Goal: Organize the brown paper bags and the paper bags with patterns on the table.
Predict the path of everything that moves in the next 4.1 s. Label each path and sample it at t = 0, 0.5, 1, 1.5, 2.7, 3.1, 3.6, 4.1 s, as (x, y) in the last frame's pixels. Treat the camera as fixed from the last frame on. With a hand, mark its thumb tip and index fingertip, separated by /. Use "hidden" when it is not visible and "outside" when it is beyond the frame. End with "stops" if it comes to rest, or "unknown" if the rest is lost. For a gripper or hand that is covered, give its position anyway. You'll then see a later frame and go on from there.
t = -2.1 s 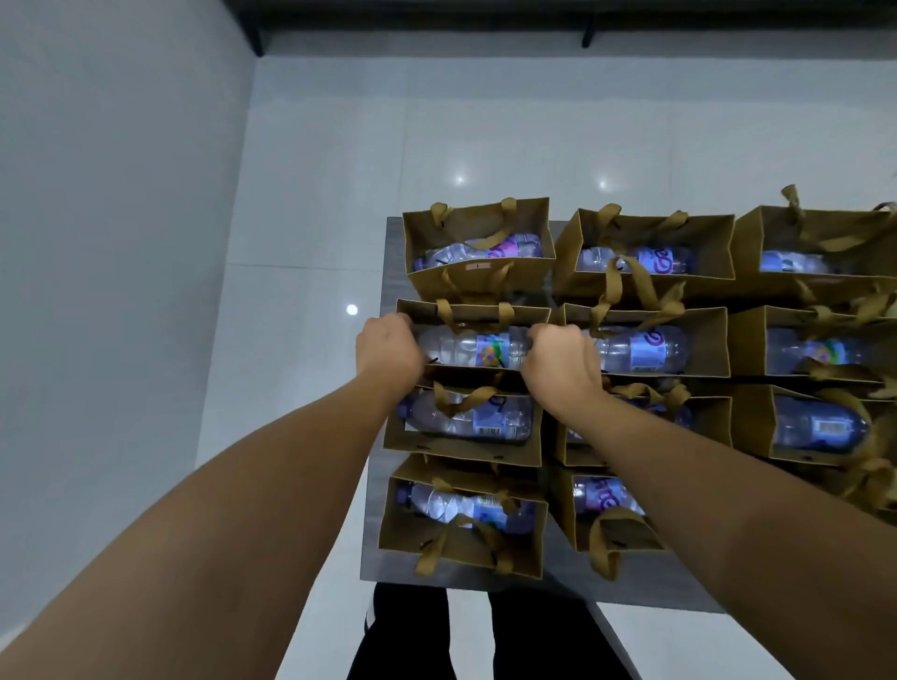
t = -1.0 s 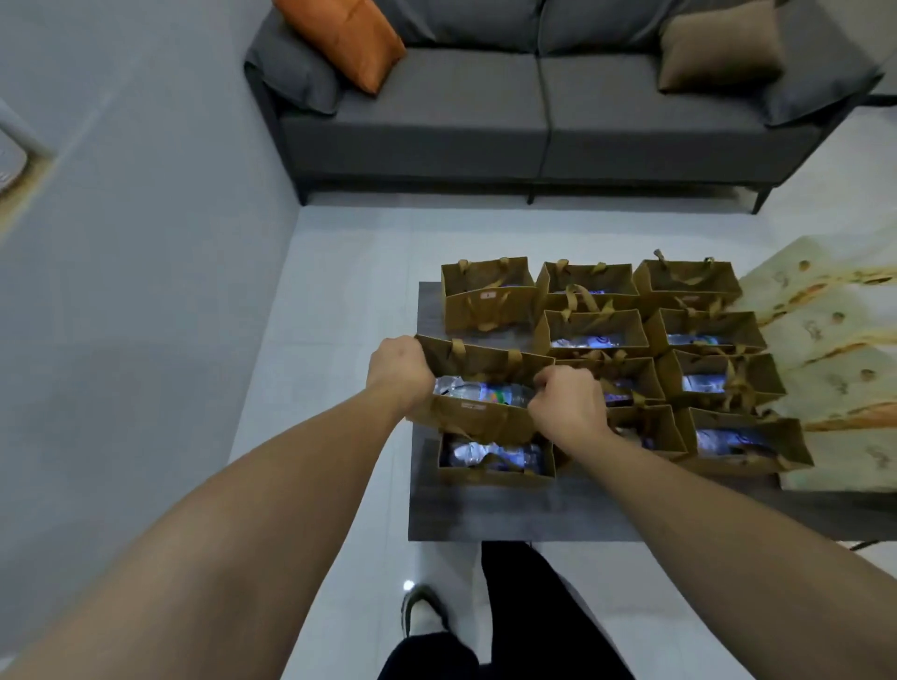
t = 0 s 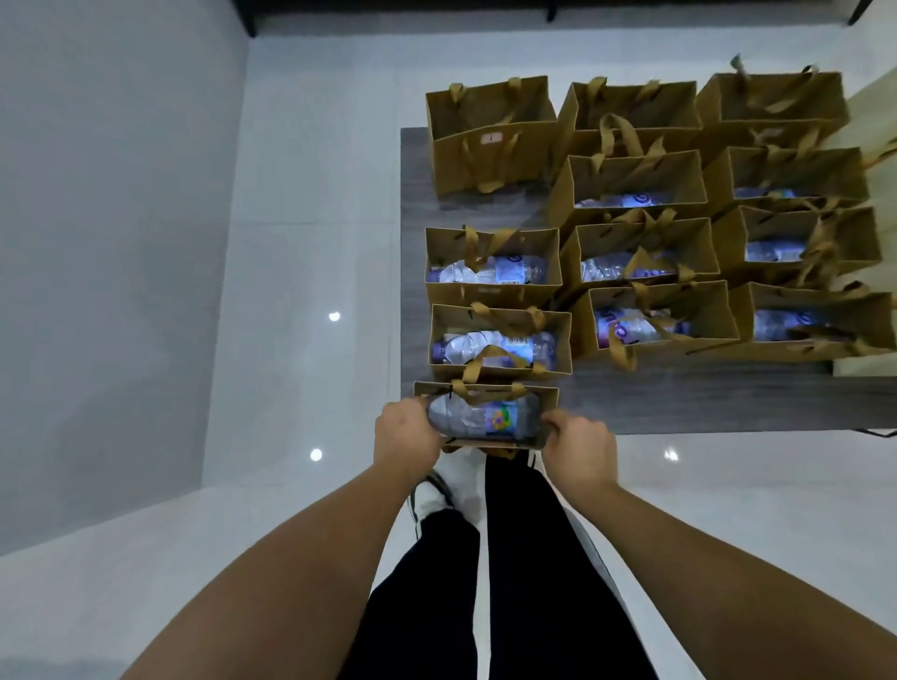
brown paper bag with water bottle: (485, 416) (484, 420) (490, 420) (497, 385) (495, 357) (509, 361) stops
brown paper bag with water bottle: (500, 344) (489, 341) (485, 337) (483, 309) (506, 285) stops
left hand: (423, 419)/(433, 420) (422, 401)/(427, 402) (430, 395)/(429, 382) (437, 362)/(433, 347) (496, 304)/(489, 292) (583, 234)/(576, 208) (612, 159)/(596, 140) (610, 126)/(616, 94)
right hand: (554, 428)/(538, 416) (532, 374)/(524, 345) (519, 347)/(508, 342) (513, 316)/(505, 312) (552, 325)/(551, 291) (648, 263)/(646, 229) (684, 173)/(675, 157) (670, 122)/(662, 126)

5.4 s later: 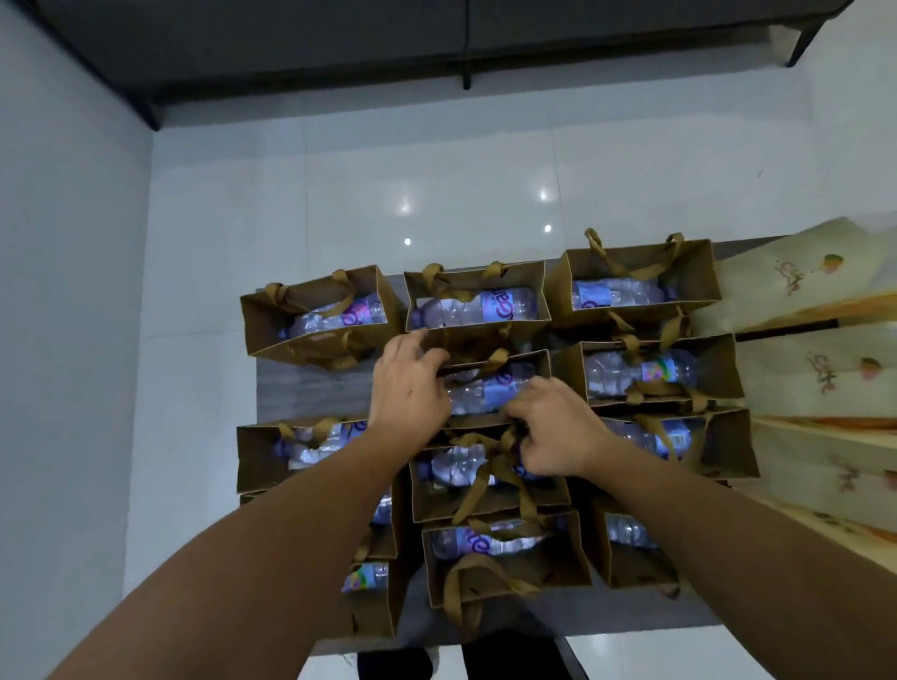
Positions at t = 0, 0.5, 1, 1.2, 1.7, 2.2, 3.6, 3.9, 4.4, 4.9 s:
left hand: (438, 380)/(445, 354) (447, 419)/(444, 411) (427, 430)/(429, 410) (441, 452)/(438, 442) (460, 483)/(458, 477) (453, 494)/(460, 485) (636, 601)/(631, 575) (669, 576)/(660, 549) (671, 557)/(669, 547) (676, 505)/(659, 488)
right hand: (526, 442)/(511, 429) (525, 402)/(499, 401) (519, 390)/(497, 377) (524, 445)/(515, 441) (520, 466)/(513, 456) (507, 537)/(523, 522) (710, 591)/(691, 572) (712, 560)/(706, 564) (739, 513)/(735, 512) (702, 457)/(700, 459)

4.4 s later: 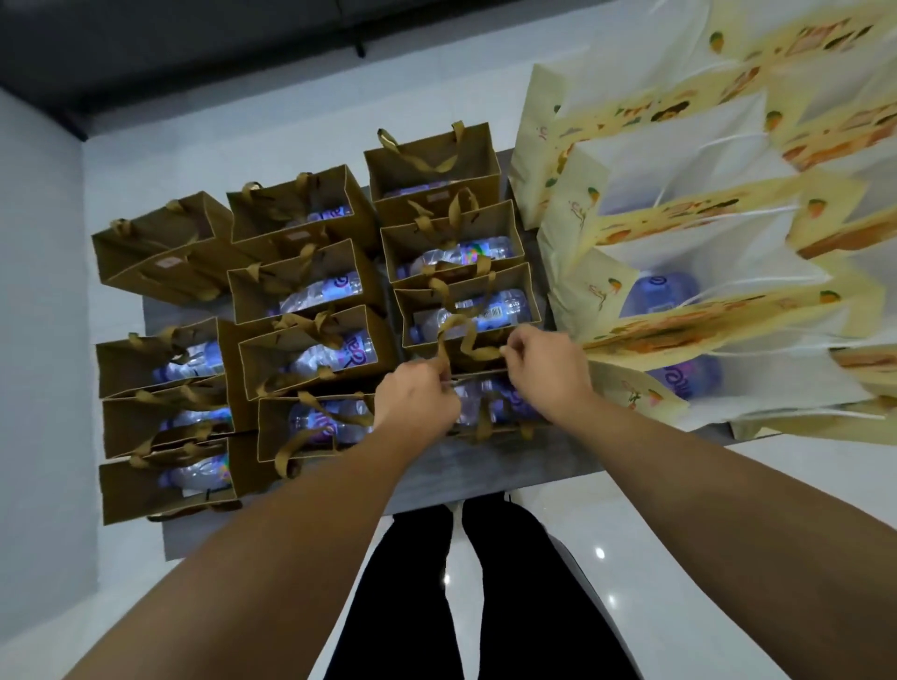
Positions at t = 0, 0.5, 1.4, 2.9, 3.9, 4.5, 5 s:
left hand: (443, 386)/(450, 382) (454, 347)/(451, 340) (417, 271)/(421, 265) (381, 193)/(387, 189) (384, 188)/(390, 147) (401, 207)/(415, 199) (398, 187)/(405, 182)
right hand: (505, 344)/(511, 348) (488, 309)/(496, 316) (474, 259)/(483, 258) (447, 187)/(446, 190) (449, 197)/(436, 166) (465, 203)/(454, 198) (437, 123)/(447, 148)

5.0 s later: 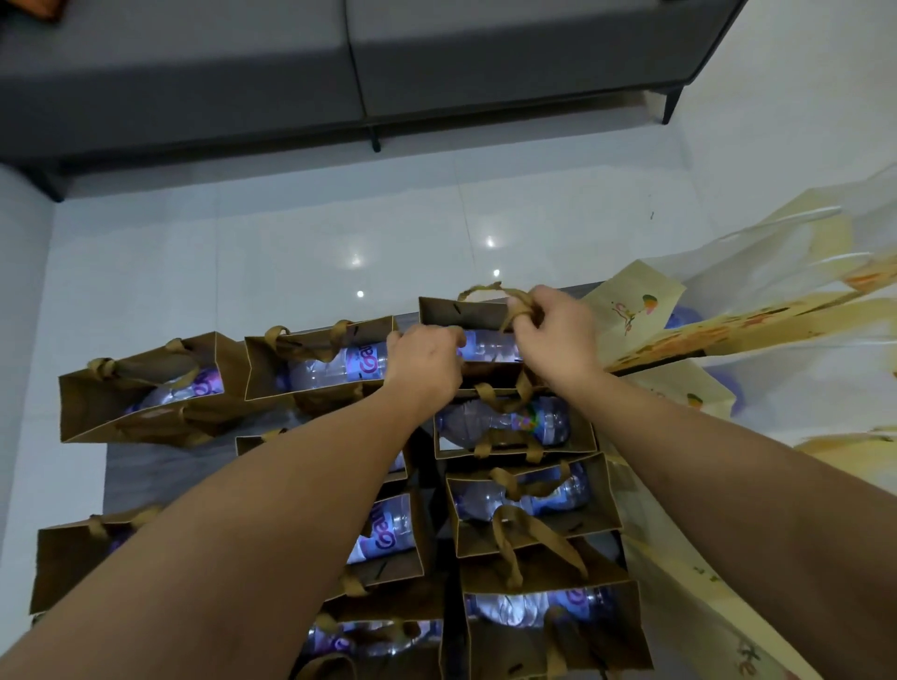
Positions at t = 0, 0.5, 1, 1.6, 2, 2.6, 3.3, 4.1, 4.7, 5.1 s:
brown paper bag with water bottle: (77, 554) (77, 554) (77, 554) (77, 554) (77, 554) (77, 554) (77, 554) (121, 558) (126, 548) (122, 554)
brown paper bag with water bottle: (486, 336) (530, 319) (427, 503) outside outside (33, 489) (128, 472) (152, 464) stops
left hand: (455, 351)/(460, 342) (497, 291)/(482, 206) (283, 357)/(303, 309) outside outside outside (37, 535)/(60, 527) (50, 638)/(67, 605) (50, 632)/(55, 585) (42, 653)/(31, 603)
right hand: (514, 297)/(521, 321) (500, 209)/(512, 225) (255, 160)/(335, 305) outside outside outside (70, 477)/(63, 462) (166, 582)/(177, 560) (145, 573)/(161, 562) (156, 546)/(161, 542)

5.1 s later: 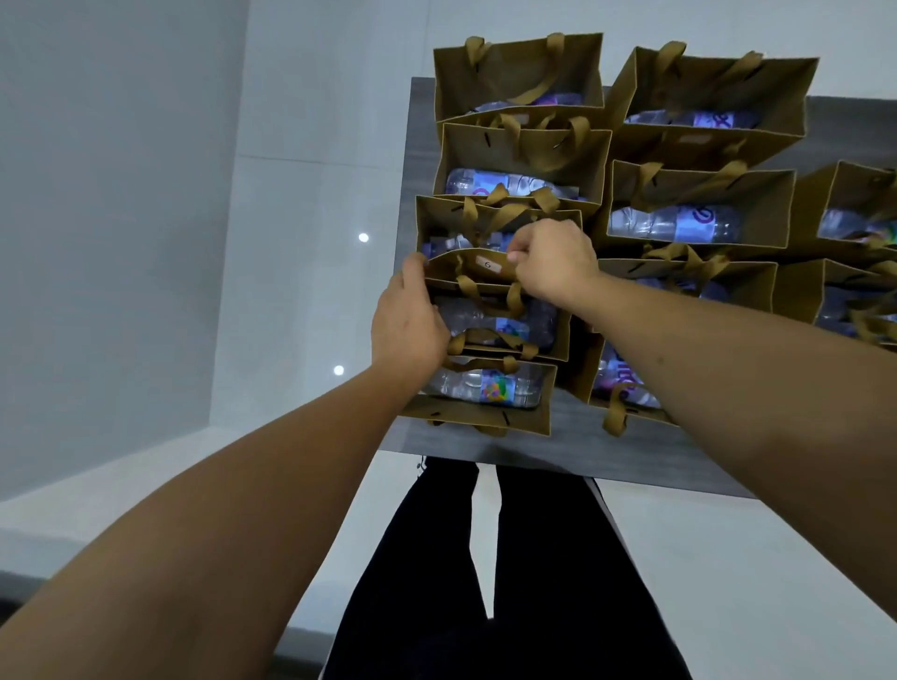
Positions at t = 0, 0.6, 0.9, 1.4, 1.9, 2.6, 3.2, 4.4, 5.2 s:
brown paper bag with water bottle: (498, 321) (486, 321) (483, 317) (485, 317) (483, 317) (484, 319) (479, 319) (473, 285) (475, 249)
brown paper bag with water bottle: (491, 244) (493, 248) (493, 248) (493, 248) (493, 248) (499, 248) (493, 250) (310, 238) (268, 256)
left hand: (435, 300)/(427, 258) (430, 339)/(428, 315) (424, 337)/(425, 307) (420, 338)/(426, 322) (424, 331)/(425, 326) (460, 243)/(464, 230) (418, 252)/(409, 253) (240, 216)/(218, 211) (151, 228)/(143, 231)
right hand: (513, 248)/(507, 249) (492, 353)/(494, 347) (500, 320)/(500, 325) (517, 352)/(501, 335) (527, 361)/(499, 292) (510, 329)/(503, 296) (534, 333)/(533, 330) (504, 219)/(490, 217) (378, 269)/(399, 290)

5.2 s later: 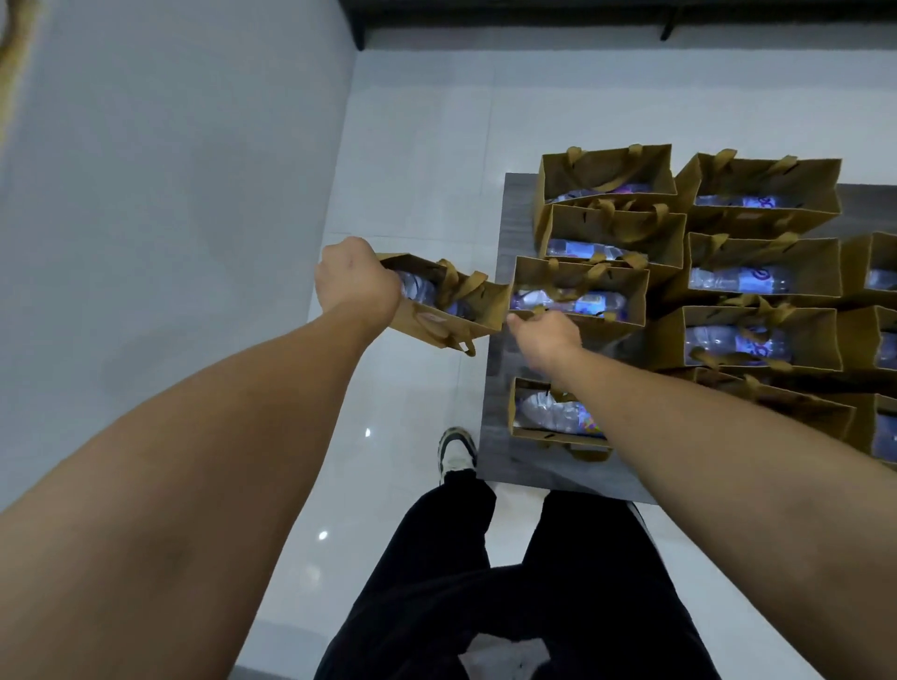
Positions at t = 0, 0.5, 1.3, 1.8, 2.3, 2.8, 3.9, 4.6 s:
brown paper bag with water bottle: (555, 416) (555, 416) (555, 416) (555, 416) (555, 416) (555, 416) (555, 416) (574, 415)
brown paper bag with water bottle: (439, 300) (423, 345) (563, 352) (579, 356) (579, 356) (579, 356) (586, 354) (587, 363)
left hand: (367, 278)/(367, 279) (342, 320)/(341, 322) (497, 346)/(492, 350) (525, 286)/(510, 289) (540, 281)/(538, 293) (542, 242)/(535, 250) (540, 344)/(543, 328) (542, 429)/(536, 387)
right hand: (510, 312)/(520, 330) (496, 347)/(500, 352) (640, 351)/(636, 356) (643, 303)/(647, 317) (671, 279)/(668, 300) (680, 245)/(676, 247) (617, 392)/(627, 368) (605, 469)/(613, 441)

